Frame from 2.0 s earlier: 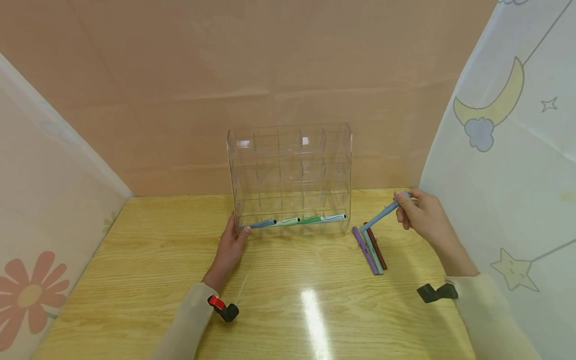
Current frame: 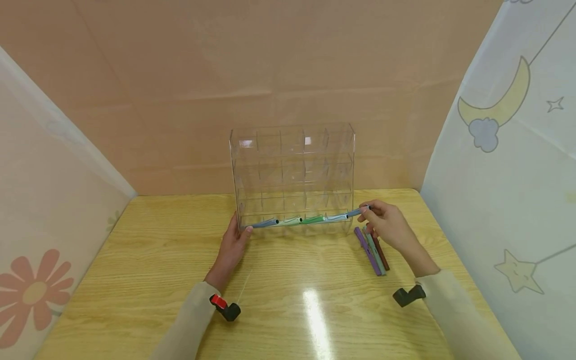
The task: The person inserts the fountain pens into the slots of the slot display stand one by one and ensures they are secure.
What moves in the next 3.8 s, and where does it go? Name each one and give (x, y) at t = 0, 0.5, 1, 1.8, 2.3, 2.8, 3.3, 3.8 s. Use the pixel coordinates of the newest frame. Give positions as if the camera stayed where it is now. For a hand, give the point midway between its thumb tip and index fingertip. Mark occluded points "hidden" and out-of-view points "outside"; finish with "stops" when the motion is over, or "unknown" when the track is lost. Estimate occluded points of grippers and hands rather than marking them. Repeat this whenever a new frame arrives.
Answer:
right hand: (366, 209) (362, 213) (362, 218) (379, 213) (381, 231) (382, 235) stops

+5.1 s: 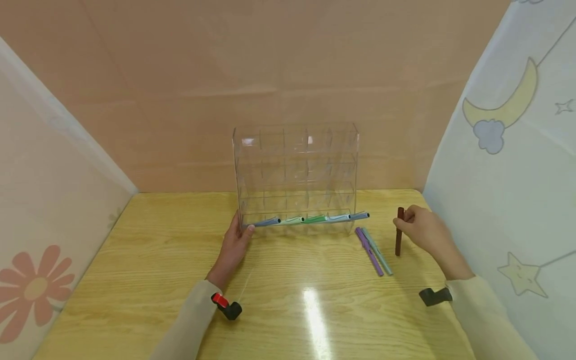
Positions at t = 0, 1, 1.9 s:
dark red fountain pen: (399, 231) (410, 203) (392, 183)
right hand: (406, 225) (422, 200) (407, 183)

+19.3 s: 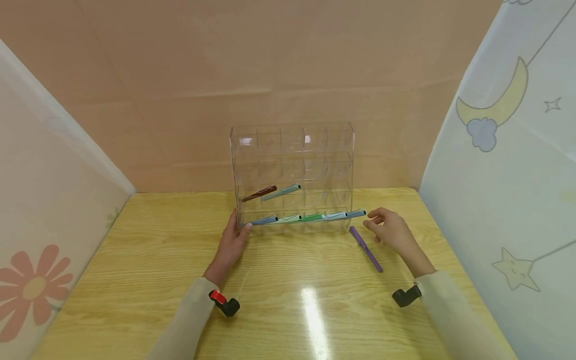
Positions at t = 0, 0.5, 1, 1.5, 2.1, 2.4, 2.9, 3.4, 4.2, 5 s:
purple fountain pen: (365, 249) (365, 249) (366, 249) (369, 248) (385, 240) (386, 241) (393, 238) (401, 224) (364, 202) (330, 182)
right hand: (373, 221) (366, 234) (362, 237) (363, 239) (383, 229) (386, 229) (391, 225) (401, 207) (371, 185) (350, 173)

